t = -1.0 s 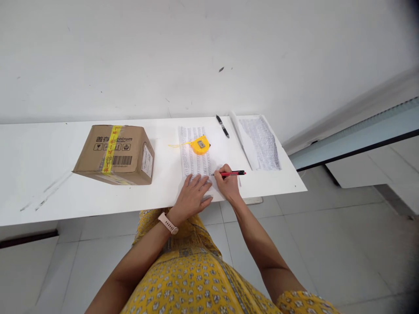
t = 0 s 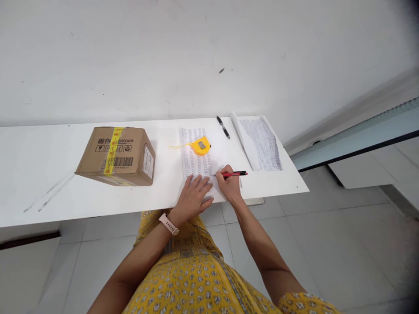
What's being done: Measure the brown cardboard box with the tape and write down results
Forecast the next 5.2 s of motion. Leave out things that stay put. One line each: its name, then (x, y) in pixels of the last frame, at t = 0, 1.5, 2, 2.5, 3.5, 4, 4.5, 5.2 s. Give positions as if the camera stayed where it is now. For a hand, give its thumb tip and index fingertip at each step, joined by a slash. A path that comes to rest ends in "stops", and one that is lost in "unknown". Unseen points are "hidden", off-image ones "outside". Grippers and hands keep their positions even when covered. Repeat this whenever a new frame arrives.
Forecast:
brown cardboard box: (117, 156) (117, 156) (117, 156) (117, 156) (117, 156) (117, 156) (117, 156) (112, 170)
yellow tape measure: (201, 147) (178, 198) (145, 241) (142, 232) (145, 297) (137, 270) (136, 271) (77, 296)
red and black pen: (232, 174) (202, 171) stops
left hand: (212, 198)/(213, 186) (171, 199)/(178, 184) unknown
right hand: (218, 172)/(222, 177) (174, 208)/(178, 177) (149, 226)/(145, 223) (152, 215)/(144, 219) (146, 286)/(134, 284) (144, 256)/(148, 252) (145, 251)/(145, 246) (112, 206)/(103, 183)

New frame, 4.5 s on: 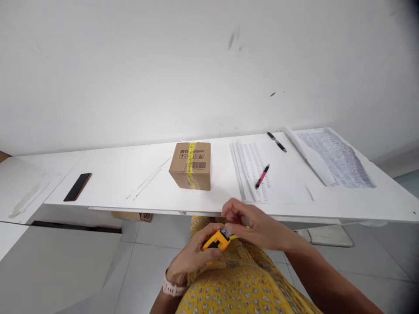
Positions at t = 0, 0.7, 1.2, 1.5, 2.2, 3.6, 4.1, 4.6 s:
brown cardboard box: (191, 165) (188, 168) (197, 196) (193, 181) stops
yellow tape measure: (217, 242) (179, 245) (193, 256) (192, 221) (204, 223) (203, 247) (136, 213) (140, 183)
left hand: (222, 253)/(227, 231) (174, 227)/(177, 227) (187, 231)/(194, 234) (189, 205)/(192, 207) (199, 203)/(203, 205) (194, 228)/(204, 225) (141, 217)/(153, 204) (142, 187)/(155, 184)
right hand: (227, 223)/(225, 221) (192, 191)/(186, 174) (222, 222)/(215, 216) (206, 190)/(200, 175) (189, 172)/(184, 178) (187, 158)/(186, 163) (212, 165)/(219, 169) (212, 191)/(215, 194)

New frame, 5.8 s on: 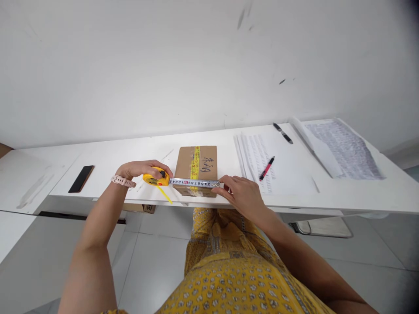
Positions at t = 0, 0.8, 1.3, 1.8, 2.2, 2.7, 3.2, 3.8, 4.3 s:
brown cardboard box: (196, 171) (196, 171) (193, 164) (193, 153) (193, 154) (192, 155) (192, 155) (191, 163) (193, 159)
yellow tape measure: hidden (158, 212) (157, 215) (196, 190) (197, 193) (193, 189) (195, 189) (179, 219) (247, 214)
right hand: (215, 185)/(222, 186) (221, 193)/(216, 166) (198, 166)/(195, 158) (197, 130)/(196, 138) (195, 133)/(196, 138) (189, 134)/(198, 139) (190, 135)/(198, 138) (197, 156)/(196, 159) (276, 174)/(263, 185)

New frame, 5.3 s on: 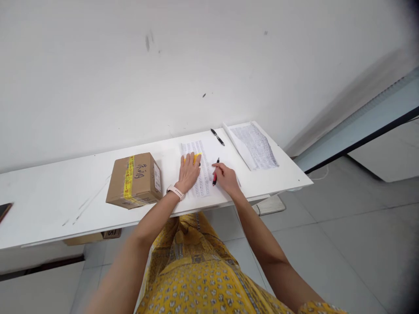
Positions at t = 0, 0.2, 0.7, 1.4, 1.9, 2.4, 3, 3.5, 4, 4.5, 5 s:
red and black pen: (215, 173) (221, 168) (226, 178) (223, 177) (222, 177) (222, 175) (221, 175) (220, 174) (219, 173) (221, 174) (194, 185)
left hand: (197, 167)/(200, 156) (198, 184)/(203, 173) (214, 206)/(212, 189) (215, 205)/(213, 190) (215, 205)/(213, 190) (215, 205)/(212, 190) (215, 205)/(212, 189) (215, 205)/(212, 190) (215, 205)/(212, 190) (215, 205)/(212, 190) (209, 206)/(209, 194)
right hand: (217, 169)/(212, 166) (220, 170)/(221, 164) (214, 173)/(215, 177) (215, 177)/(221, 182) (215, 177)/(220, 182) (216, 178)/(221, 182) (216, 177)/(222, 182) (217, 177)/(222, 182) (217, 177)/(222, 182) (219, 175)/(223, 178) (199, 169)/(194, 158)

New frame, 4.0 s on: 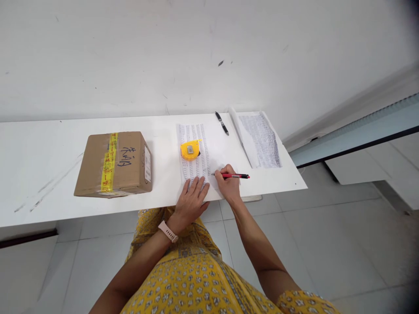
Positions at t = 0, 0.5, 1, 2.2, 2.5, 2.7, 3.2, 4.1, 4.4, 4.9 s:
yellow tape measure: (191, 151) (191, 151) (187, 152) (97, 245) (109, 236) (110, 246) outside (95, 269) (96, 270) (37, 280)
red and black pen: (232, 175) (236, 177) (202, 183) stops
left hand: (209, 201)/(208, 184) (209, 201)/(208, 184) (203, 202)/(204, 189) (61, 261)/(115, 200) (89, 229)/(121, 209) (94, 232)/(128, 217) outside/(143, 261) (63, 261)/(109, 244) (68, 261)/(109, 240) (20, 282)/(49, 240)
right hand: (217, 171)/(222, 178) (219, 169)/(222, 173) (197, 159)/(193, 145) (152, 251)/(147, 204) (147, 237)/(141, 218) (141, 242)/(141, 228) (127, 290)/(133, 280) (101, 143)/(109, 148) (100, 147)/(108, 153) (139, 139)/(138, 142)

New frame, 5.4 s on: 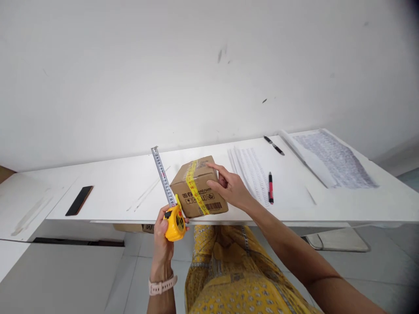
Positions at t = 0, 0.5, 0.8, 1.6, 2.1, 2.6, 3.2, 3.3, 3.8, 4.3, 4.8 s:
brown cardboard box: (198, 187) (219, 191) (219, 190) (219, 190) (219, 190) (213, 189) (206, 183) stops
yellow tape measure: (175, 223) (161, 238) (175, 233) (171, 240) (174, 241) (179, 227) (216, 251) (219, 254) (222, 243) (227, 244) (231, 244)
left hand: (169, 220)/(174, 209) (163, 228)/(180, 224) (175, 218)/(188, 218) (171, 228)/(185, 228) (167, 237)/(182, 224) (170, 228)/(180, 205) (208, 242)/(215, 230) (209, 245)/(217, 234) (222, 244)/(218, 226) (227, 245)/(223, 226) (232, 246)/(227, 226)
right hand: (209, 183)/(207, 166) (240, 196)/(238, 167) (263, 188)/(248, 172) (245, 198)/(236, 184) (247, 202)/(251, 178) (219, 173)/(215, 170) (211, 154)/(212, 165) (207, 154)/(212, 164) (201, 158)/(211, 164) stops

